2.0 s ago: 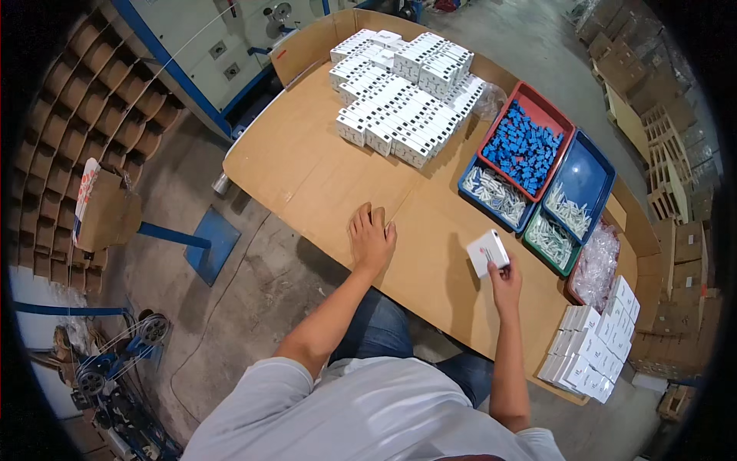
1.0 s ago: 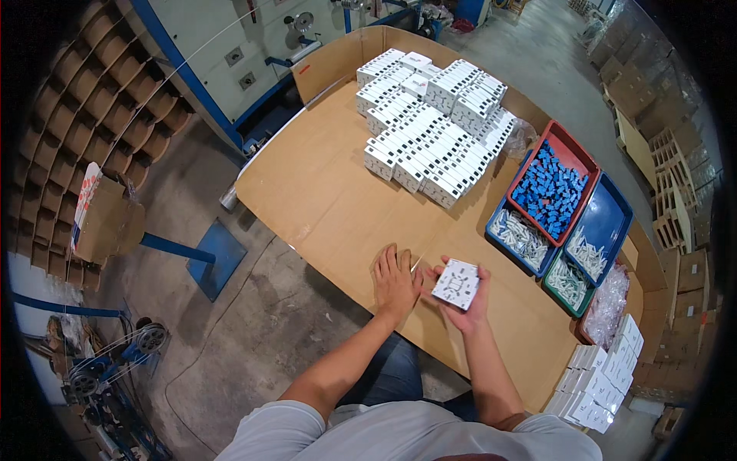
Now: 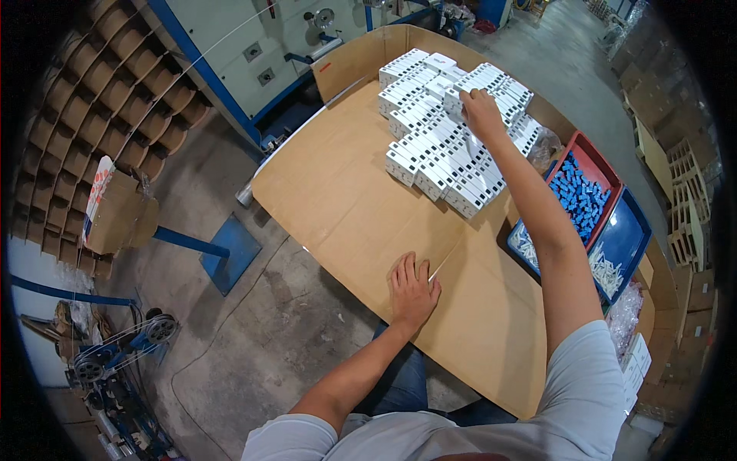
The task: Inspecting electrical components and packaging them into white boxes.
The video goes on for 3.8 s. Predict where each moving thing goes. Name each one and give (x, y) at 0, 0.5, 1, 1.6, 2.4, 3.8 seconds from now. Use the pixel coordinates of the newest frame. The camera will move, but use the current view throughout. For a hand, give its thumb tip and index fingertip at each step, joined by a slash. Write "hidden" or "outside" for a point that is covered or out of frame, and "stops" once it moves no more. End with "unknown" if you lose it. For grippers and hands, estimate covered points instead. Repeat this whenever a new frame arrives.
right hand: (464, 109)/(463, 99) (464, 107)/(465, 91) (467, 99)/(461, 88) (467, 105)/(464, 86) (465, 103)/(465, 87) (467, 91)/(473, 82)

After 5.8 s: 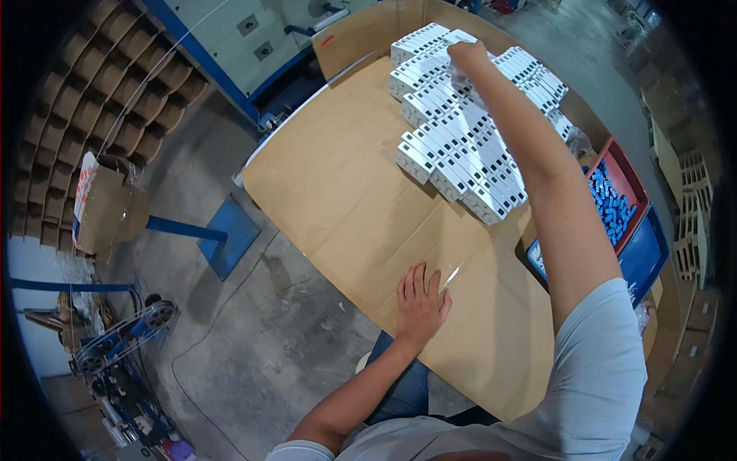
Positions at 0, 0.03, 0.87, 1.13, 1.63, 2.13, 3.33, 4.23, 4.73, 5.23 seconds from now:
small white printed box: (459, 67) (451, 66) (477, 46) (482, 47) (479, 47) (485, 44) (485, 44) hidden hidden hidden
white box with red logo: hidden hidden hidden hidden hidden hidden hidden (578, 428) (573, 444) (566, 460)
right hand: (452, 66)/(447, 59) (452, 66)/(446, 57) (491, 40)/(482, 29) (491, 37)/(487, 32) (484, 33)/(486, 32) (573, 174)/(571, 163) (488, 399)/(494, 393) (568, 428)/(580, 431) (559, 443)/(574, 447) (554, 459)/outside

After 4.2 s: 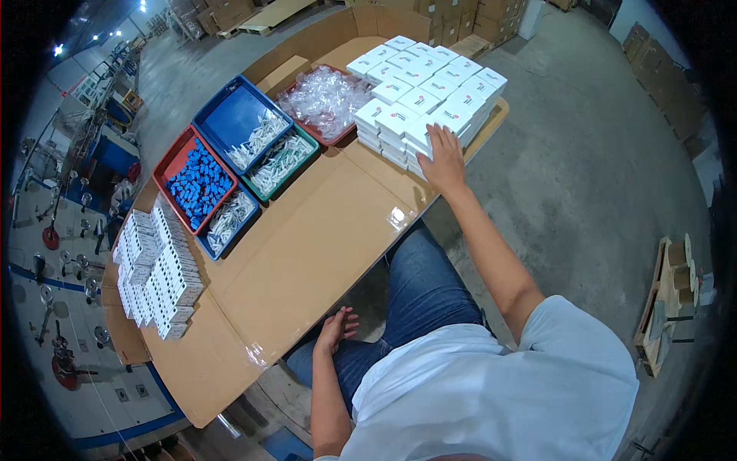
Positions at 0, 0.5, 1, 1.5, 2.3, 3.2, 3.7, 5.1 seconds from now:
white box with red logo: (425, 135) (436, 141) (416, 167) (348, 237) (322, 264) (307, 280) (322, 300) (331, 303)
left hand: (344, 308)/(353, 310) (343, 307)/(352, 308) (381, 301)/(388, 286) (325, 243)/(331, 229) (294, 270)/(318, 248) (343, 287)/(270, 274) (291, 290)/(318, 269) (304, 297)/(325, 278)
right hand: (425, 151)/(428, 130) (437, 162)/(439, 138) (420, 186)/(419, 166) (365, 246)/(349, 249) (333, 294)/(323, 262) (326, 266)/(309, 265) (332, 334)/(299, 287) (342, 327)/(309, 293)

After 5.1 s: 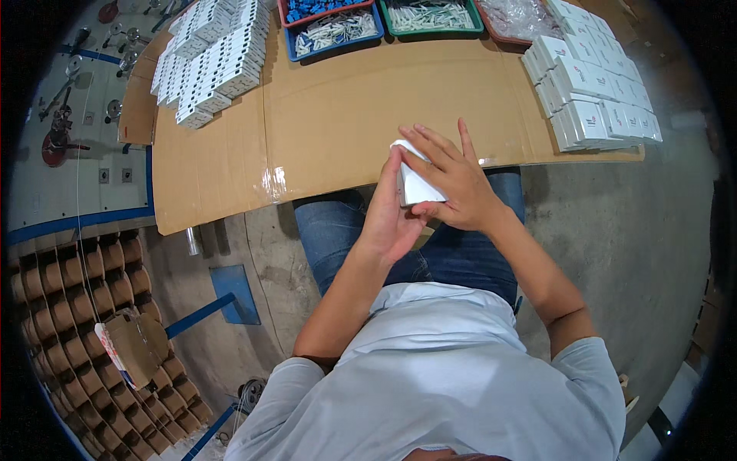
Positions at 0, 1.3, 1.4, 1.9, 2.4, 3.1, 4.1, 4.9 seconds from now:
white box with red logo: (418, 176) (400, 181) (401, 187) (393, 185) (403, 196) (399, 207) (420, 170) (409, 176)
left hand: (394, 150)/(426, 146) (392, 196)/(406, 159) (387, 205)/(400, 162) (401, 215)/(389, 172) (413, 226)/(398, 180) (383, 222)/(389, 190) (391, 173)/(401, 132) (396, 168)/(421, 162)
right hand: (410, 210)/(401, 149) (413, 204)/(415, 171) (412, 211)/(411, 179) (420, 211)/(408, 178) (425, 214)/(416, 184) (407, 233)/(411, 198) (407, 187)/(426, 132) (407, 215)/(403, 156)

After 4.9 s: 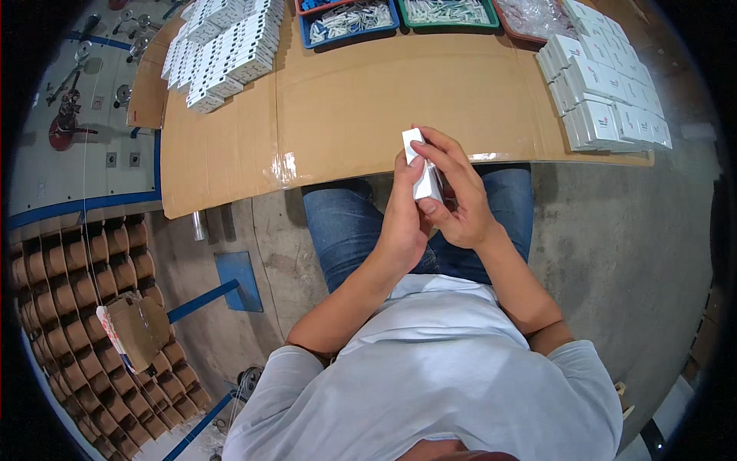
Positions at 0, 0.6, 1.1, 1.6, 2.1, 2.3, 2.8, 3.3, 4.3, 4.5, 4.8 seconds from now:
white box with red logo: (421, 165) (421, 169) (423, 184) (397, 182) (410, 169) (414, 167) (413, 170) (402, 154) (416, 156) (408, 152) (407, 154)
left hand: (410, 156)/(434, 152) (410, 159)/(430, 152) (439, 192)/(397, 145) (449, 215)/(376, 166) (448, 201)/(365, 132) (452, 195)/(375, 130) (449, 189)/(367, 139) (435, 173)/(360, 123) (409, 152)/(403, 145) (430, 171)/(378, 126) (444, 187)/(378, 119)
right hand: (419, 203)/(417, 145) (423, 205)/(415, 148) (441, 218)/(431, 169) (440, 235)/(439, 198) (419, 196)/(432, 153) (421, 191)/(433, 156) (422, 187)/(428, 153) (407, 216)/(421, 145) (423, 180)/(422, 139) (453, 163)/(432, 133) (437, 185)/(419, 137)

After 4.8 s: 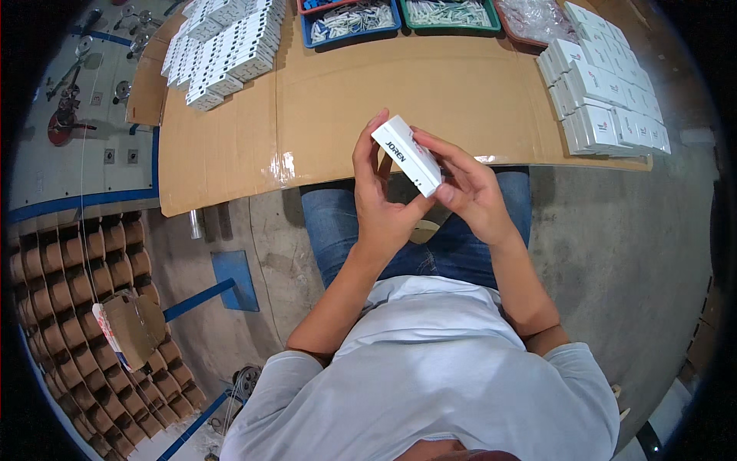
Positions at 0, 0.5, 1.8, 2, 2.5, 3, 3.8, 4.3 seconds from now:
white box with red logo: (408, 156) (427, 157) (413, 163) (408, 167) (413, 172) (417, 178) stops
left hand: (443, 189)/(379, 120) (448, 214)/(423, 135) (424, 193)/(381, 140) (358, 141)/(404, 141) (393, 154)/(421, 161) (396, 158)/(427, 155) (393, 149)/(429, 151) (398, 161)/(428, 151)
right hand: (437, 187)/(420, 139) (443, 211)/(435, 142) (435, 221)/(427, 148) (417, 203)/(408, 164) (417, 198)/(413, 162) (410, 199)/(407, 146) (412, 210)/(407, 153) (413, 210)/(407, 150)

